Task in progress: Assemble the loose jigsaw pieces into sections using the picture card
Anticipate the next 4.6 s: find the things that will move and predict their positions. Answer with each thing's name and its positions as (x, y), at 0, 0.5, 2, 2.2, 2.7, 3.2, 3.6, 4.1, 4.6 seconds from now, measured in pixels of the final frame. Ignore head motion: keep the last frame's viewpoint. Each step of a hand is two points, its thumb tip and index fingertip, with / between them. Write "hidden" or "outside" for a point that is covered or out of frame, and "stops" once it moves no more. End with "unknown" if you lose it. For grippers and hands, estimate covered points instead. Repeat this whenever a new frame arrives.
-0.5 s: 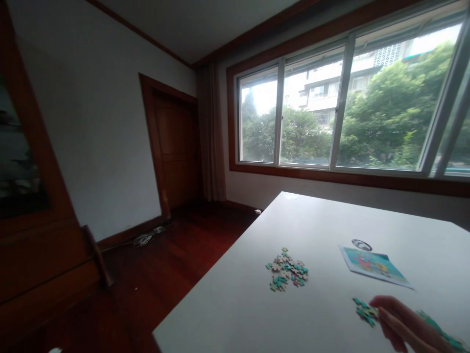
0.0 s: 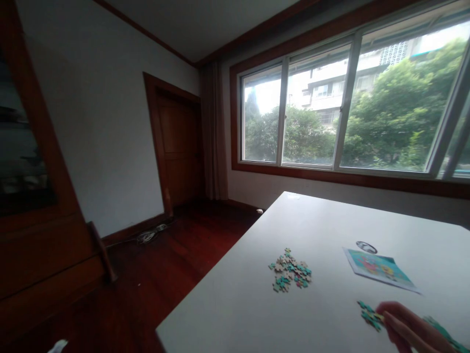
green and yellow jigsaw piece: hidden hidden hidden (387, 273) (417, 292) (458, 319) (444, 321) (429, 312) (419, 303)

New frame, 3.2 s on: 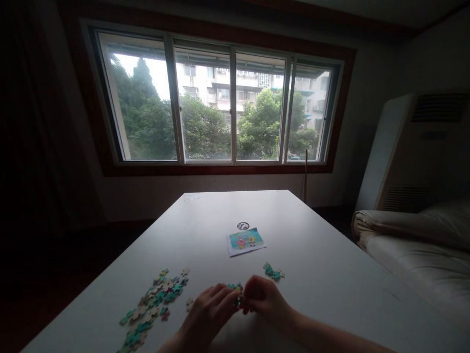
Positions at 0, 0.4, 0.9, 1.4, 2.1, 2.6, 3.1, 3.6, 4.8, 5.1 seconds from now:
green and yellow jigsaw piece: (240, 302) (235, 309) (231, 304) (226, 299) (226, 299) (226, 299) hidden hidden hidden hidden
left hand: (237, 303)/(242, 297) (238, 310)/(234, 311) (229, 295)/(231, 284) (201, 280)/(209, 272) (188, 277)/(198, 275) (186, 276)/(199, 272) (237, 319)/(243, 317) (239, 321)/(237, 329) (239, 313)/(241, 308) (241, 318)/(239, 318)
right hand: (241, 308)/(247, 298) (238, 307)/(243, 303) (244, 288)/(243, 295) (240, 303)/(241, 309) (237, 335)/(228, 307) (240, 329)/(232, 317) (240, 315)/(238, 308) (236, 326)/(243, 325) (241, 314)/(246, 315) (239, 317)/(246, 322)

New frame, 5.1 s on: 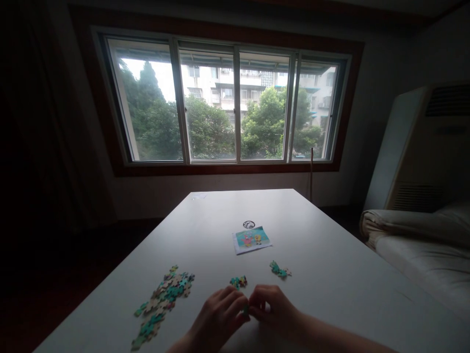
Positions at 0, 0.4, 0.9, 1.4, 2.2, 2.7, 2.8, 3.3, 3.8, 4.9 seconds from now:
left hand: (249, 313)/(247, 312) (247, 311)/(252, 305) (245, 306)/(252, 299) (248, 306)/(252, 299) (247, 308)/(253, 299) (246, 306)/(251, 302) (246, 306)/(250, 303) (246, 308)/(253, 301) (249, 310)/(248, 310) (249, 309)/(242, 317)
right hand: (247, 311)/(254, 316) (247, 308)/(252, 311) (249, 306)/(253, 309) (249, 309)/(252, 312) (248, 305)/(255, 309) stops

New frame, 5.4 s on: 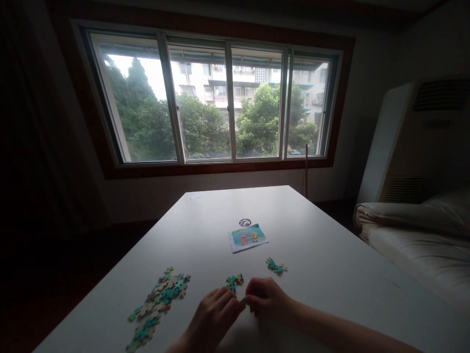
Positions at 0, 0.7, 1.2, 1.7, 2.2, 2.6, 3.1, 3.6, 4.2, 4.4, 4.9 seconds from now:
left hand: (241, 304)/(238, 313) (241, 304)/(249, 295) (239, 304)/(244, 305) (242, 305)/(246, 301) (244, 305)/(246, 299) (242, 306)/(245, 300) (242, 304)/(245, 298) (245, 308)/(246, 292) (236, 302)/(244, 298) (236, 301)/(244, 298) (235, 300)/(246, 292)
right hand: (243, 301)/(249, 303) (243, 302)/(247, 305) (242, 306)/(248, 309) (242, 306)/(248, 309) (243, 304)/(247, 307) (245, 302)/(247, 304) (248, 301)/(248, 307) (252, 302)/(249, 305) stops

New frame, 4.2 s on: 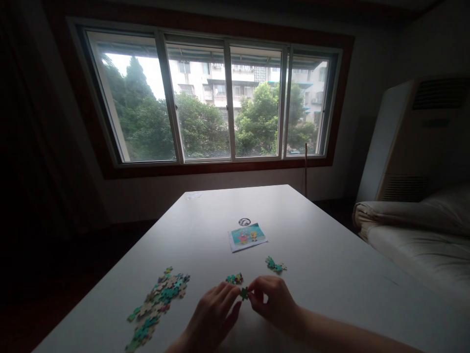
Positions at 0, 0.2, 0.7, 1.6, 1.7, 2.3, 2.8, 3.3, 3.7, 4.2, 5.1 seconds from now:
left hand: (235, 301)/(243, 297) (235, 300)/(244, 297) (235, 299)/(245, 291) (237, 305)/(245, 291) (239, 304)/(245, 292) (242, 304)/(242, 304) (244, 305)/(239, 311) (242, 305)/(240, 312) (245, 309)/(242, 313) (244, 314)/(250, 307) (243, 313)/(248, 309)
right hand: (253, 296)/(249, 298) (253, 298)/(249, 298) (253, 298)/(248, 299) (252, 298)/(247, 300) (252, 298)/(247, 301) (250, 303)/(244, 302) (253, 306)/(246, 309) (249, 302)/(247, 307) (249, 305)/(250, 310) (247, 308)/(250, 314) (246, 314)/(252, 317)

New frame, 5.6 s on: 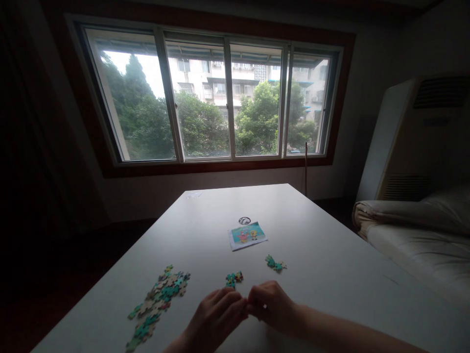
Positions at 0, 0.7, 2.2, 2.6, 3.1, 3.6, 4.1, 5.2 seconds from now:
left hand: (244, 310)/(247, 308) (244, 309)/(239, 315) (204, 267)/(203, 259) (192, 263)/(192, 263) (191, 263)/(186, 267) (193, 263)/(190, 270) (195, 263)/(193, 270) (198, 264)/(194, 272)
right hand: (246, 310)/(252, 315) (248, 300)/(253, 309) (275, 253)/(272, 256) (275, 256)/(270, 258) stops

